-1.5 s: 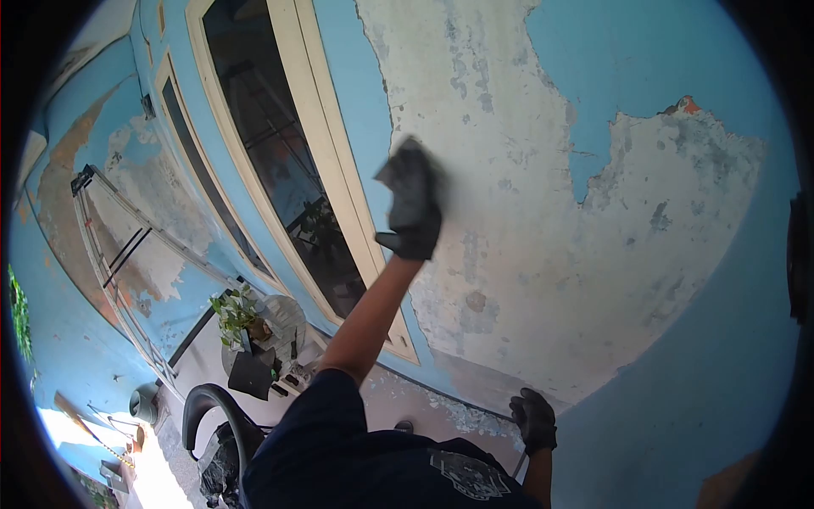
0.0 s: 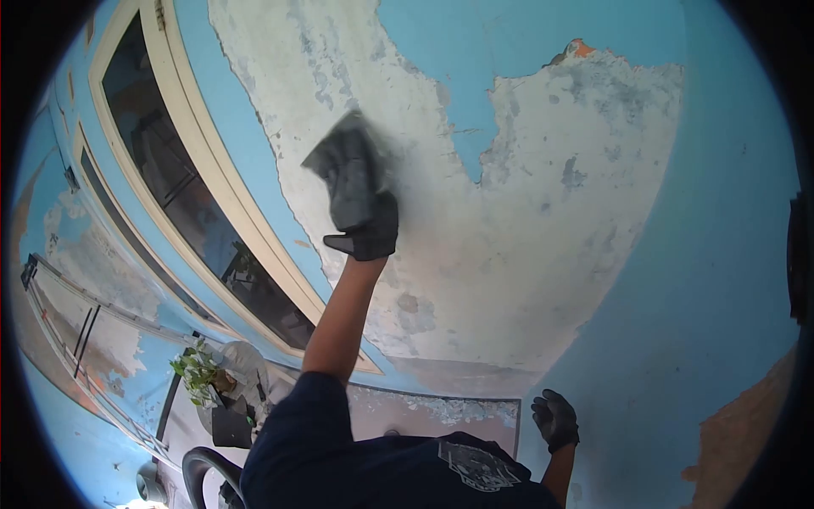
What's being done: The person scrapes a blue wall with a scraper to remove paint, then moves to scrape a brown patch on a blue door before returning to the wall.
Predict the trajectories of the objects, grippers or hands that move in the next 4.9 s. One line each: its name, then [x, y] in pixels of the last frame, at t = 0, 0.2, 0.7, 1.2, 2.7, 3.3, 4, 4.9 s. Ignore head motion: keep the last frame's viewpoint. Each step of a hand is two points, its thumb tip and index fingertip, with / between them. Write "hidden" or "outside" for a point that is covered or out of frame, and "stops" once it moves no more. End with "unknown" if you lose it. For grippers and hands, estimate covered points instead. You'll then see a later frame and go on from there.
dark gray sandpaper pad: [343, 150] [396, 162] [305, 182] [343, 224] [303, 205] [405, 242] [408, 213] [405, 216]
left hand: [399, 192]/[397, 155] [420, 192]/[427, 165] [367, 204]/[362, 176] [366, 252]/[358, 214] [338, 236]/[321, 193] [370, 243]/[358, 217] [384, 222]/[378, 196] [380, 229]/[379, 193]

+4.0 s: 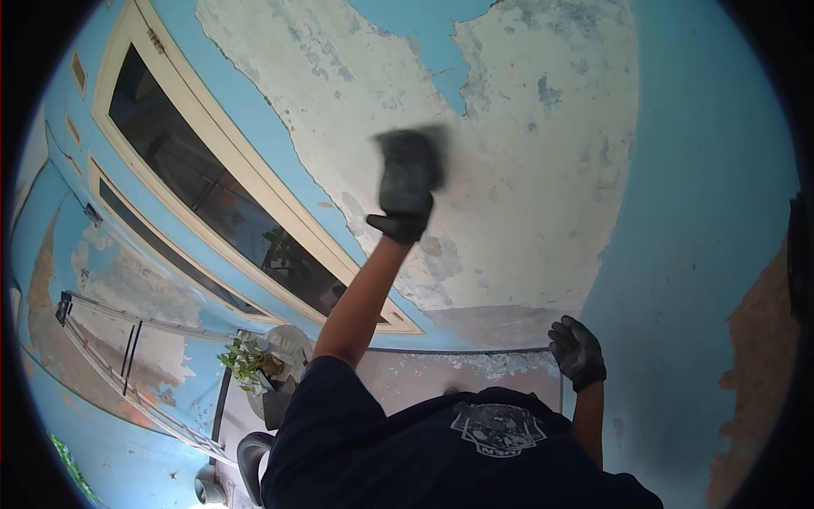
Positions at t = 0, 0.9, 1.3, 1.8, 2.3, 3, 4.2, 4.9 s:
dark gray sandpaper pad: [412, 155] [409, 157] [341, 165] [502, 207] [618, 205] [582, 174] [552, 248] [565, 224]
left hand: [393, 167]/[382, 145] [390, 174]/[382, 140] [363, 182]/[343, 155] [496, 225]/[497, 193] [494, 325]/[469, 277] [358, 356]/[360, 345] [349, 367]/[356, 364] [353, 369]/[361, 370]
right hand: [576, 327]/[566, 322] [575, 321]/[562, 313] [565, 315]/[551, 308] [578, 300]/[548, 283] [595, 223]/[607, 210] [570, 198]/[567, 180] [532, 253]/[556, 246] [554, 247]/[573, 238]

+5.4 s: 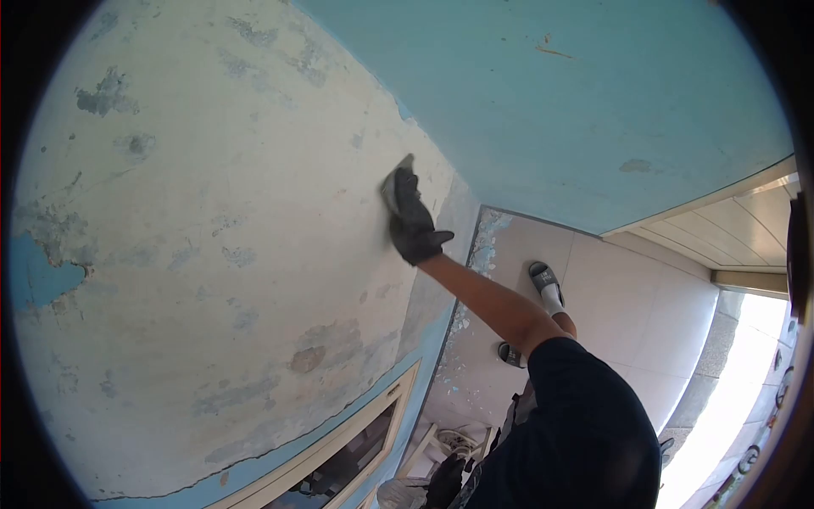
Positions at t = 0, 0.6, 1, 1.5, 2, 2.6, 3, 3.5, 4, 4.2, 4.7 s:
dark gray sandpaper pad: [398, 186] [351, 144] [299, 150] [334, 217] [292, 208] [229, 25] [423, 406] [426, 460] [412, 488] [418, 485] [391, 479]
left hand: [463, 468]/[465, 458] [454, 469]/[455, 459] [451, 464]/[452, 455] [459, 468]/[456, 457] [463, 467]/[457, 456] [453, 451]/[451, 438] [432, 446]/[425, 426] [421, 475]/[422, 456] [427, 488]/[410, 488] [426, 483]/[412, 478] [420, 470]/[390, 471]
right hand: [408, 201]/[414, 172] [373, 177]/[363, 137] [343, 164]/[329, 122] [378, 211]/[377, 177] [346, 211]/[340, 170] [232, 99]/[229, 27] [444, 424]/[427, 407] [444, 477]/[427, 458] [423, 507]/[412, 487] [426, 507]/[412, 489] [410, 500]/[389, 485]

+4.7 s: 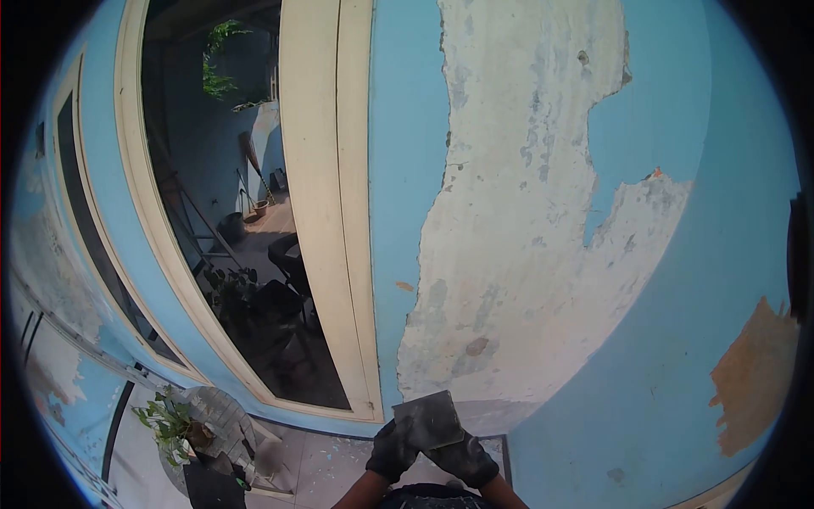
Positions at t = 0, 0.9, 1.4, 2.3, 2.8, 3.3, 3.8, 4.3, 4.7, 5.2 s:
dark gray sandpaper pad: [427, 421] [492, 404] [495, 438] [546, 375] [539, 382] [474, 283] [489, 187] [446, 321] [435, 324] [450, 383]
left hand: [419, 441]/[414, 419] [484, 420]/[472, 406] [510, 442]/[517, 418] [539, 375]/[545, 359] [505, 387]/[498, 373] [420, 431]/[416, 423] [389, 438]/[386, 430] [387, 450]/[384, 442] [373, 452]/[370, 444] [375, 460]/[372, 451]
right hand: [459, 434]/[434, 421] [502, 419]/[496, 400] [509, 436]/[495, 428] [572, 388]/[550, 380] [549, 375]/[532, 357] [474, 252]/[449, 247] [450, 267]/[435, 241] [446, 314]/[433, 303] [436, 334]/[429, 328] [436, 390]/[435, 384]

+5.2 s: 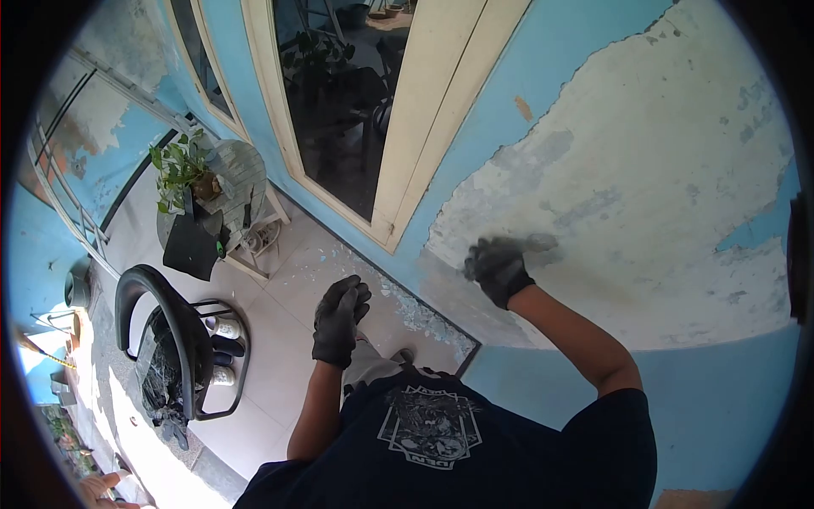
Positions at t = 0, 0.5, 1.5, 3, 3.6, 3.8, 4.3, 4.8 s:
dark gray sandpaper pad: [488, 260] [487, 239] [477, 211] [424, 357] [434, 348] [510, 146] [421, 272] [422, 275]
left hand: [351, 289]/[356, 278] [353, 285]/[357, 274] [373, 316]/[376, 304] [395, 342]/[381, 320] [430, 339]/[443, 331] [470, 188]/[503, 170] [412, 260]/[428, 266] [429, 277]/[438, 275]
right hand: [469, 256]/[473, 249] [481, 245]/[481, 238] [472, 231]/[472, 216] [442, 360]/[438, 355] [438, 361]/[439, 352] [459, 360]/[457, 350] [407, 365]/[405, 355] [404, 368]/[402, 357]

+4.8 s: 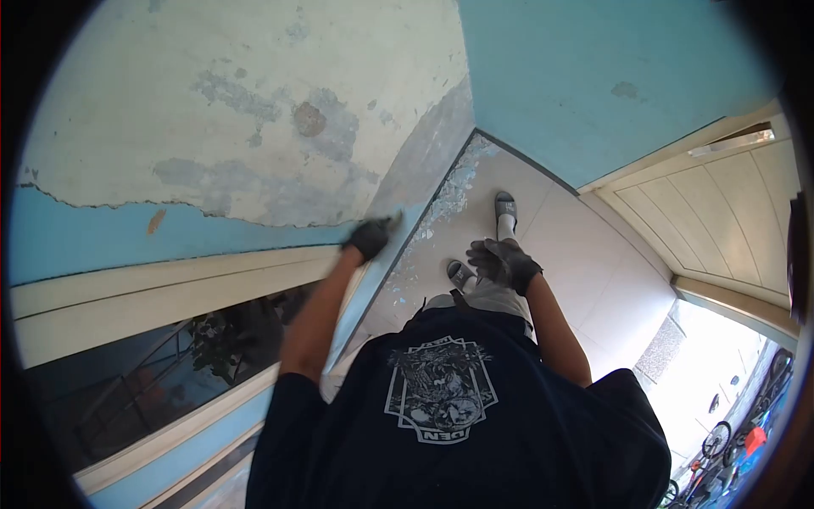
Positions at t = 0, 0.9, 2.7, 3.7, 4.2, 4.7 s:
dark gray sandpaper pad: [385, 228] [426, 94] [483, 121] [424, 3] outside [463, 137]
left hand: [386, 220]/[384, 209] [434, 150]/[416, 96] [402, 196]/[406, 189] [416, 204]/[424, 201] [413, 249]/[419, 248] [448, 182]/[439, 171]
right hand: [489, 243]/[477, 243] [427, 117]/[417, 107] [464, 99]/[471, 94] [438, 25]/[434, 5] outside [464, 139]/[458, 137]

